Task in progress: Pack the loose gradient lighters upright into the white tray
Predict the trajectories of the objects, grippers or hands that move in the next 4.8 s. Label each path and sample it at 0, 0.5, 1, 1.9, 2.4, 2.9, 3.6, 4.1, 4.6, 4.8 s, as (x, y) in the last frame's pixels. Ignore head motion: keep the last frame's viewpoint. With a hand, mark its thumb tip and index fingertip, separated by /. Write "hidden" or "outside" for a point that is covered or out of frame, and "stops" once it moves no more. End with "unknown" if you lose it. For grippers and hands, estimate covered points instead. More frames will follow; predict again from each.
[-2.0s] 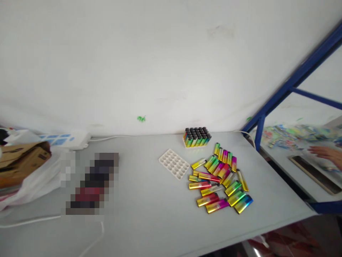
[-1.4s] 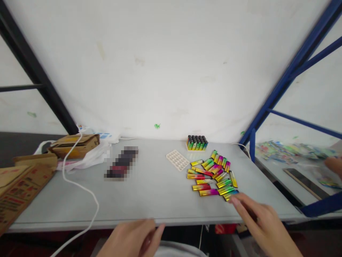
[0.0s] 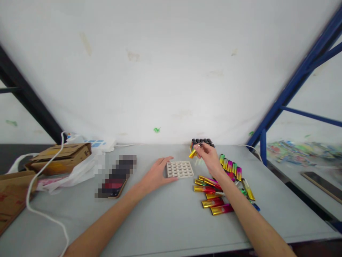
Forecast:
white slotted tray: (180, 169) (182, 168) (181, 167) (180, 168) (182, 169) (181, 173) (185, 172) stops
gold gradient lighter: (194, 151) (199, 151) (197, 159) (195, 159) (183, 157) (178, 161) (178, 164) stops
green-gold gradient lighter: (217, 170) (217, 170) (217, 170) (217, 170) (217, 170) (217, 170) (208, 161) (213, 152) (204, 160) (203, 160)
left hand: (176, 179)/(174, 160) (177, 177)/(174, 158) (178, 176)/(172, 154) (178, 178)/(174, 153) (182, 179)/(170, 149) (181, 179)/(173, 151) (180, 180)/(174, 155) stops
right hand: (194, 146)/(197, 152) (193, 148)/(194, 157) (190, 157)/(195, 167) (187, 155)/(189, 161) (184, 156)/(182, 159) (178, 162)/(179, 156) (208, 163)/(208, 161) (207, 148)/(205, 153) (198, 154)/(202, 164) (195, 154)/(200, 165)

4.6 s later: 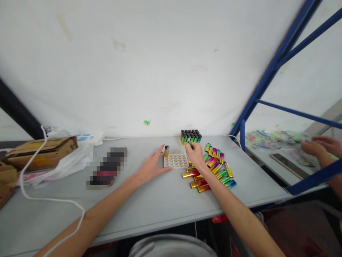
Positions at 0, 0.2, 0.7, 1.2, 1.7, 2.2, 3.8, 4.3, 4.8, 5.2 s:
green-gold gradient lighter: (191, 146) (190, 145) (186, 146) (175, 154) (169, 153) stops
green-gold gradient lighter: (206, 158) (206, 158) (206, 158) (206, 158) (206, 158) hidden hidden (187, 151) (188, 149) (182, 151)
right hand: (186, 142)/(190, 151) (183, 142)/(188, 152) (179, 144)/(185, 151) (173, 149)/(178, 156) (166, 156)/(170, 156) (197, 154)/(202, 152) unknown

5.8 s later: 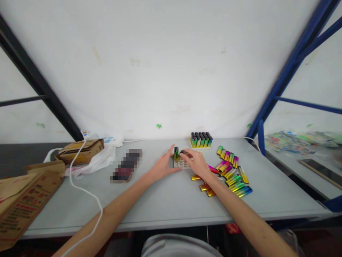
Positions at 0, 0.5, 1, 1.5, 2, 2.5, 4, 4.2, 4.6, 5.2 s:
green-gold gradient lighter: (220, 150) (220, 150) (215, 150) (211, 151) (204, 146) (200, 145) (195, 152) (195, 153) (187, 154) (177, 158)
right hand: (180, 154)/(180, 155) (177, 158)/(178, 156) (209, 148)/(210, 146) (213, 153)/(211, 150) (201, 148)/(201, 144) (198, 146)/(196, 142) (190, 150)/(195, 157) (189, 152)/(194, 158) (183, 154)/(187, 159) (176, 161)/(180, 162)

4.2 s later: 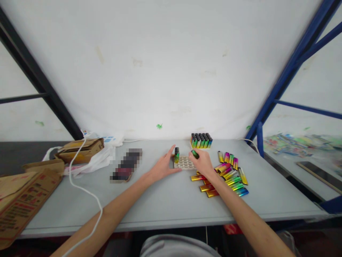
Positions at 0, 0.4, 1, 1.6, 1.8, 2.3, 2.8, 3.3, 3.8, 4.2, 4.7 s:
green-gold gradient lighter: (195, 153) (187, 155) (178, 159) (177, 160) (177, 160) (177, 160) (177, 160) (177, 160) (177, 160) (177, 160) hidden
gold gradient lighter: (221, 156) (221, 156) (221, 156) (220, 153) (213, 150) (196, 146) (193, 152) (193, 152) (190, 152) (180, 159) (177, 161)
left hand: (181, 170)/(174, 145) (181, 170)/(175, 145) (179, 171)/(177, 150) stops
right hand: (189, 153)/(194, 159) (183, 154)/(187, 160) (176, 161)/(180, 162) (218, 153)/(221, 151) (214, 153)/(213, 148) (194, 146)/(195, 144) (189, 151)/(195, 158) (188, 151)/(194, 159) (185, 151)/(186, 157) (179, 157)/(183, 163) (176, 164)/(181, 165)

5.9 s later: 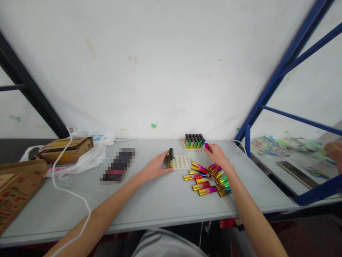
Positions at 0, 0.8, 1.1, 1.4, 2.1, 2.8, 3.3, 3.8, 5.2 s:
white slotted tray: (181, 162) (179, 163) (179, 162) (179, 163) (178, 166) (179, 166) (171, 158) (173, 158) (179, 166)
magenta-gold gradient lighter: (208, 147) (185, 150) (186, 150) (185, 152) (178, 156) (175, 155) stops
red-gold gradient lighter: (192, 177) (192, 177) (192, 177) (192, 177) (192, 177) (192, 177) (190, 178) (188, 152) (184, 155)
left hand: (173, 169)/(171, 151) (173, 170)/(169, 146) (173, 169)/(169, 146) (173, 170)/(170, 146) (169, 172)/(168, 147) (171, 172)/(170, 148) (164, 165)/(161, 144) (166, 165)/(164, 146) (173, 171)/(171, 148)
right hand: (205, 149)/(205, 151) (178, 145)/(186, 154) (180, 148)/(186, 154) (179, 148)/(186, 155) (175, 151)/(179, 158) (176, 159)/(178, 157) (194, 180)/(193, 172) (189, 151)/(189, 152) (178, 153)/(184, 159)

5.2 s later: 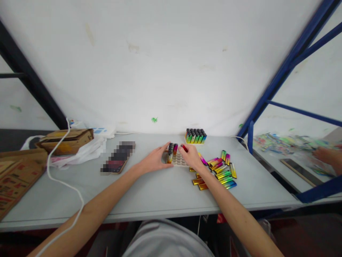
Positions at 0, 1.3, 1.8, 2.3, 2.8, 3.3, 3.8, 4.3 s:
red-gold gradient lighter: (184, 148) (180, 149) (176, 151) stops
blue-gold gradient lighter: (192, 170) (192, 170) (192, 170) (192, 170) (192, 170) (196, 167) (193, 142) (186, 137)
right hand: (178, 147)/(184, 153) (176, 146)/(179, 151) (175, 150)/(177, 153) (176, 152)/(179, 151) (188, 145)/(188, 147) (197, 170)/(196, 169) (194, 146)/(194, 144) (191, 130)/(188, 134)

